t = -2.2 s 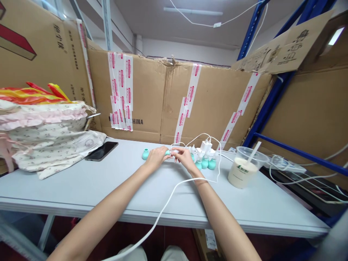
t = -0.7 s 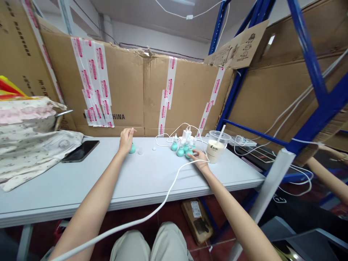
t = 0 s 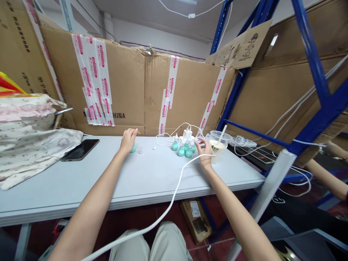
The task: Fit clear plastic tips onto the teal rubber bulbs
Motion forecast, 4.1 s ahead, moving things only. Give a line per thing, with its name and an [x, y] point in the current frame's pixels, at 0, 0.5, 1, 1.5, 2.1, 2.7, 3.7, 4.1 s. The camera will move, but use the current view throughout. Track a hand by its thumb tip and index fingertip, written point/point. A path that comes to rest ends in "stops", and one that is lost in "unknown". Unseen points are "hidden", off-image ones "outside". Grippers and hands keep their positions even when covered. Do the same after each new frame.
clear plastic tip: [140, 151] [140, 151] [140, 151] [140, 151] [140, 151] [142, 143] [145, 141] [145, 140]
left hand: [137, 130]/[140, 134] [186, 157]/[188, 154] [194, 166]/[198, 153] [185, 163]/[189, 161] [142, 148]/[141, 140] [145, 146]/[146, 143] [148, 142]/[150, 139] [146, 140]/[146, 137]
right hand: [196, 142]/[198, 139] [193, 141]/[193, 142] [192, 141]/[192, 142] [195, 141]/[197, 137] [151, 150]/[150, 147] [151, 143]/[150, 144] [148, 143]/[147, 142] [148, 143]/[147, 140]

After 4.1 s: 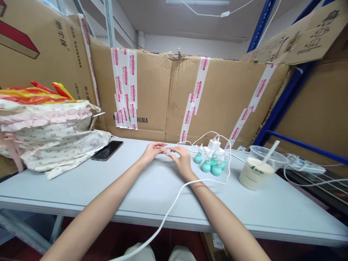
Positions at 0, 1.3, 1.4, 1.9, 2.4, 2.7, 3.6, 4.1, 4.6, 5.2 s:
clear plastic tip: [166, 150] [162, 146] [160, 144] [166, 153] [168, 155] [166, 152] [169, 158] [169, 155] [171, 157] [179, 150]
left hand: [167, 149]/[167, 145] [162, 144]/[163, 141] [160, 142]/[161, 139] [167, 150]/[171, 148] [170, 154]/[170, 152] [168, 152]/[170, 146] [169, 158]/[168, 159] [169, 155]/[169, 157] [171, 158]/[169, 158] [160, 151]/[152, 138]
right hand: [169, 153]/[168, 149] [173, 150]/[174, 141] [174, 153]/[175, 145] [171, 153]/[171, 151] [172, 150]/[172, 148] [171, 150]/[173, 149] [171, 157]/[174, 158] [174, 151]/[171, 152] [172, 154]/[171, 153] [177, 148]/[175, 147]

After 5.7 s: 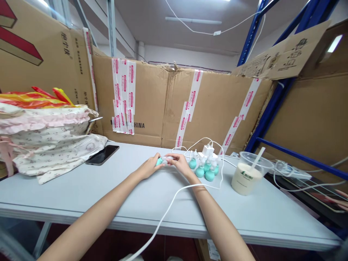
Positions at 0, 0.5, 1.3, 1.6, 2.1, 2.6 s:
clear plastic tip: [165, 160] [166, 164] [163, 167] [166, 164] [163, 145] [163, 154]
small white nozzle cap: hidden hidden hidden hidden [164, 139] [163, 150]
left hand: [164, 164]/[162, 161] [163, 166]/[160, 164] [166, 171]/[161, 165] [166, 169]/[162, 161] [159, 149]/[165, 152] unknown
right hand: [166, 159]/[165, 157] [166, 165]/[164, 166] [165, 166]/[163, 168] [165, 165]/[163, 165] [167, 155]/[167, 148] [163, 162]/[163, 160]

